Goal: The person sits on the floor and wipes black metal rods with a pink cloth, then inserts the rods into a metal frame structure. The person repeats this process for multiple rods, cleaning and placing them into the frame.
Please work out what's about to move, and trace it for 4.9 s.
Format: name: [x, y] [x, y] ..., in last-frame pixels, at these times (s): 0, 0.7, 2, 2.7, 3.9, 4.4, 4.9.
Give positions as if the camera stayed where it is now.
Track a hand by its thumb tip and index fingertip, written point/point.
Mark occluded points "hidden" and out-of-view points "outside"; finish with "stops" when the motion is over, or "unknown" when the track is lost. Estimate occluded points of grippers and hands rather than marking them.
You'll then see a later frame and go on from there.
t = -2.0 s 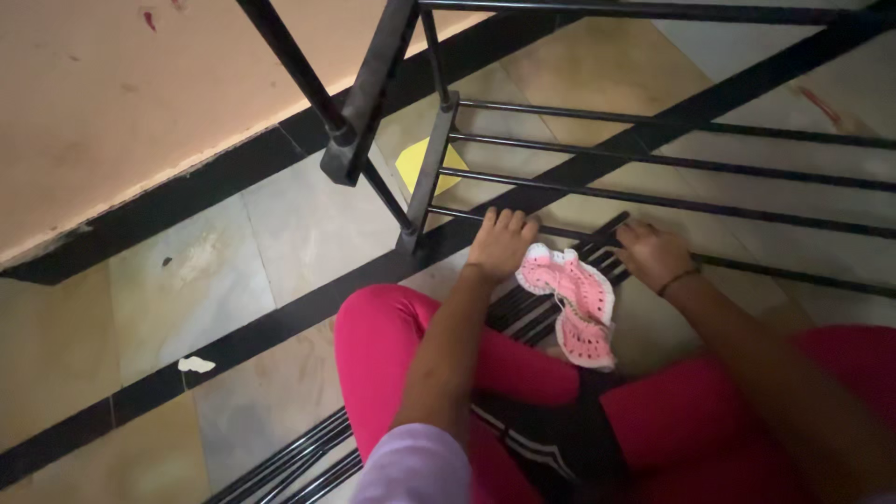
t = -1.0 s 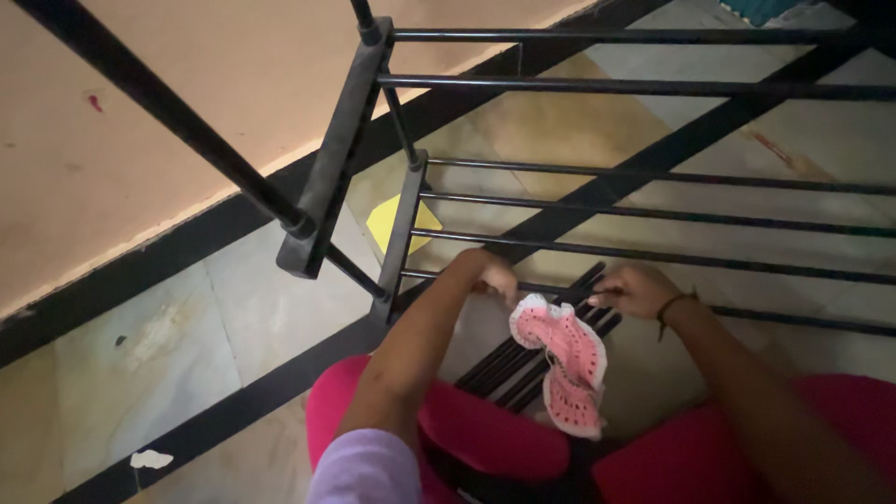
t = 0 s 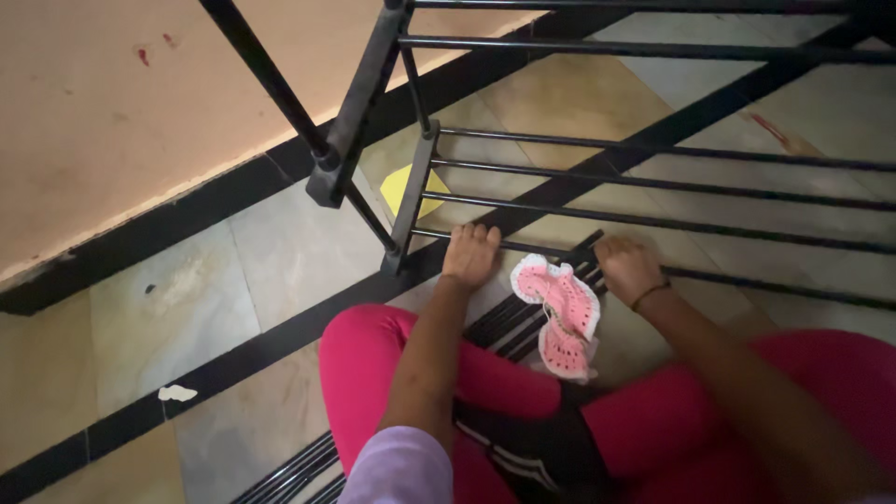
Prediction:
pink crocheted cloth: [561, 311] [561, 311] [561, 311] [561, 311] [561, 311] [564, 311] [542, 285]
black metal rod: [658, 269] [647, 265] [674, 264] [682, 276] stops
left hand: [497, 251]/[490, 239] [500, 262]/[490, 260] [503, 250]/[501, 249] [524, 263]/[521, 250] [548, 276]/[552, 266] [563, 296]/[528, 275] [518, 248]/[527, 258]
right hand: [608, 261]/[603, 256] [610, 271]/[609, 260] [635, 265]/[626, 257] [645, 277]/[640, 265] [603, 266]/[615, 263] [608, 280]/[613, 269] [604, 263]/[618, 261]

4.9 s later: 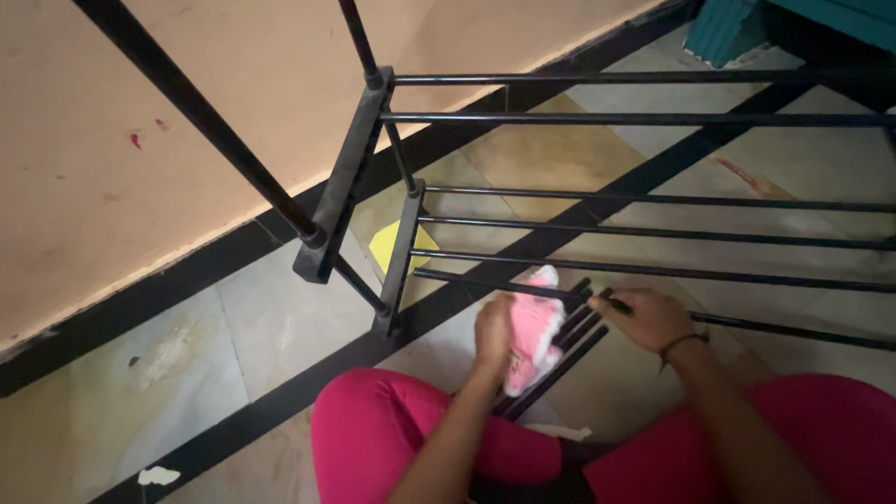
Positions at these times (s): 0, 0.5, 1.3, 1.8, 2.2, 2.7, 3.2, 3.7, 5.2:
pink crocheted cloth: [533, 329] [523, 335] [551, 355] [550, 356] [568, 356] [551, 356] [499, 307] [512, 293] [491, 277]
black metal rod: [665, 311] [654, 305] [649, 301] [641, 322] [634, 313] [643, 304] [643, 301] [639, 315] [640, 316]
left hand: [506, 294]/[516, 303] [513, 301]/[503, 287] [541, 323]/[545, 303] [541, 320]/[555, 311] [592, 351]/[568, 326] [524, 301]/[531, 320] [476, 281]/[489, 267] [463, 274]/[484, 277] [442, 271]/[467, 263]
right hand: [591, 305]/[605, 302] [594, 300]/[609, 285] [590, 317]/[602, 292] [584, 343]/[580, 319] [591, 323]/[591, 310] [592, 298]/[602, 306] [591, 296]/[608, 299] [577, 315]/[581, 305] [576, 314]/[583, 309]

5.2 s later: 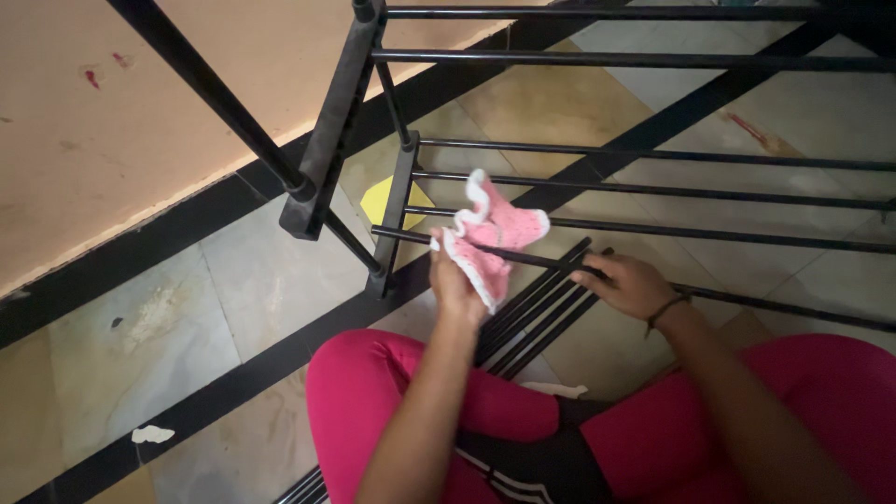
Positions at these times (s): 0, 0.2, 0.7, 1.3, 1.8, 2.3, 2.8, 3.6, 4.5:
pink crocheted cloth: [487, 241] [448, 235] [426, 237] [537, 274] [487, 259] [505, 257] [564, 284] [568, 242] [786, 96]
black metal rod: [641, 281] [642, 284] [635, 284] [642, 285] [626, 251] [623, 248] [620, 259] [490, 198] [793, 103]
left hand: [435, 234]/[462, 225] [393, 223]/[427, 214] [367, 229]/[397, 206] [503, 250]/[521, 245] [443, 236]/[474, 221] [463, 231]/[490, 220] [545, 252]/[559, 241] [512, 206]/[514, 195] outside
right hand: [575, 279]/[582, 274] [575, 282]/[586, 282] [576, 285]/[586, 286] [575, 294]/[584, 267] [640, 264]/[643, 244] [647, 255]/[637, 233] [642, 258]/[648, 246] [650, 269]/[672, 187] [753, 169]/[698, 149]

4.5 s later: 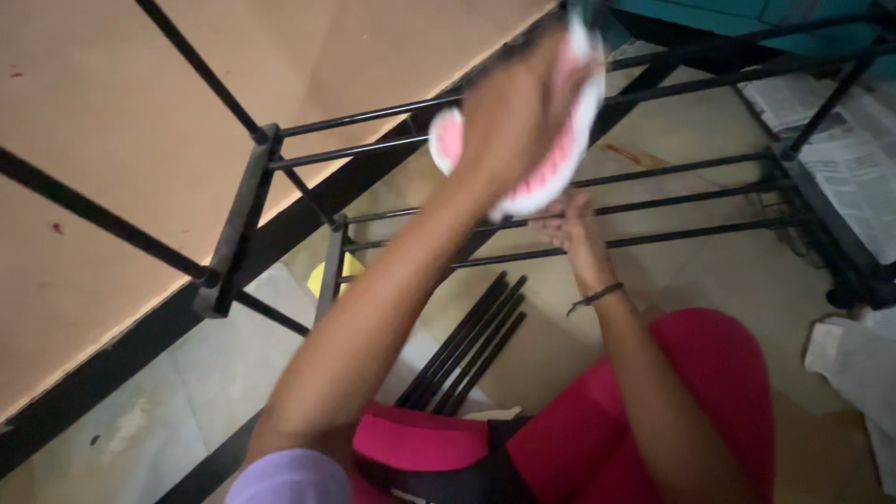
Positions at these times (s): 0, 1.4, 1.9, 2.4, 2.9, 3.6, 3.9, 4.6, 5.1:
pink crocheted cloth: [546, 147] [404, 342] [365, 344] [389, 343] [399, 315] [460, 337] [475, 352] [452, 364] [442, 348]
black metal rod: [577, 147] [556, 271] [566, 273] [564, 270] [577, 255] [478, 308] [513, 298] [545, 296] [541, 296]
left hand: [590, 76]/[571, 56] [463, 327]/[461, 308] [420, 324]/[418, 310] [386, 318]/[380, 301] [339, 308]/[371, 292] [445, 297]/[460, 299] [477, 315]/[479, 316] [489, 340]/[477, 333] [445, 309]/[443, 298]
right hand: [581, 196]/[551, 187] [644, 229]/[611, 236] [751, 226]/[706, 224] [751, 230]/[708, 226] [714, 235]/[688, 235] [561, 297]/[533, 304] [565, 282]/[532, 288] [567, 283]/[540, 289] [599, 280]/[576, 283]

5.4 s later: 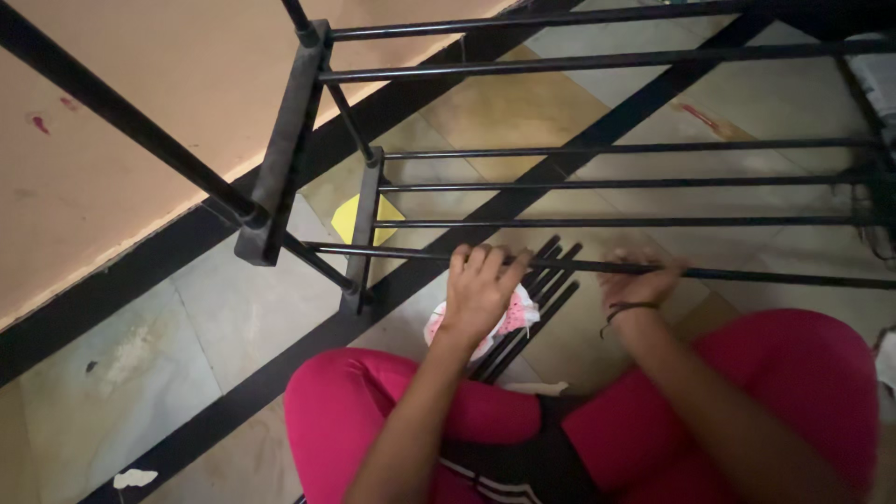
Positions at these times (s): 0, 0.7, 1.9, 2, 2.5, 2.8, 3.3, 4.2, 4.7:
pink crocheted cloth: [501, 319] [501, 319] [673, 296] [680, 288] [672, 275] [666, 277] [662, 277] [590, 292] [535, 296]
black metal rod: [595, 266] [568, 230] [333, 398] [331, 400] [338, 428] [308, 487] hidden hidden hidden
bundle of black metal rods: [487, 364] [487, 364] [487, 364] [487, 364] [487, 364] [416, 441] [407, 416] [449, 363] [449, 363]
left hand: [514, 272]/[528, 249] [467, 280]/[471, 253] [271, 455]/[272, 438] [270, 461]/[273, 442] [284, 487]/[287, 467] [376, 464]/[356, 422] [432, 417]/[413, 383] [295, 465]/[275, 431] [537, 334]/[527, 278]
right hand: [697, 266]/[651, 255] [536, 274]/[537, 257] [721, 228]/[715, 228] [726, 224]/[719, 224] [726, 222]/[713, 219] [715, 232]/[704, 221] [706, 231]/[696, 221] [619, 260]/[615, 244] [536, 318]/[543, 308]

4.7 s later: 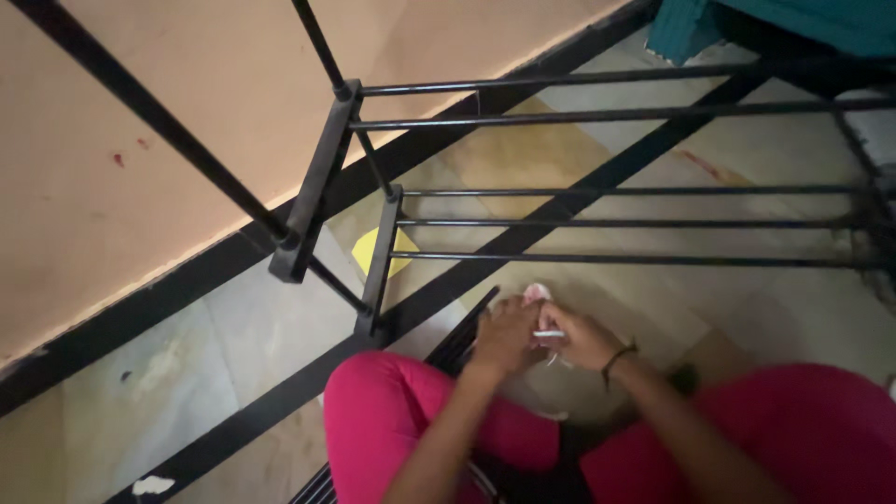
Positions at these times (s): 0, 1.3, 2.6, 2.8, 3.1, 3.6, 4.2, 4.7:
pink crocheted cloth: [540, 316] [529, 336] [563, 342] stops
black metal rod: [623, 113] [623, 113] [584, 135] [587, 135] [592, 134] [593, 137] [597, 144] [584, 145]
black metal rack frame: [609, 207] [609, 207] [596, 204] [597, 203] [597, 204] [595, 207] [602, 212] [591, 212]
left hand: [542, 353]/[534, 301] [487, 314]/[480, 276] [359, 150]/[354, 157] [373, 155]/[357, 161] [360, 152]/[353, 158] [362, 153]/[353, 156] [366, 153]/[343, 148] [395, 168]/[373, 113]
right hand: [542, 339]/[548, 330] [535, 345]/[528, 318] [395, 148]/[407, 144] [389, 151]/[406, 146] [381, 147]/[398, 141] [377, 145]/[398, 141] [395, 145]/[398, 140] [418, 146]/[434, 137]

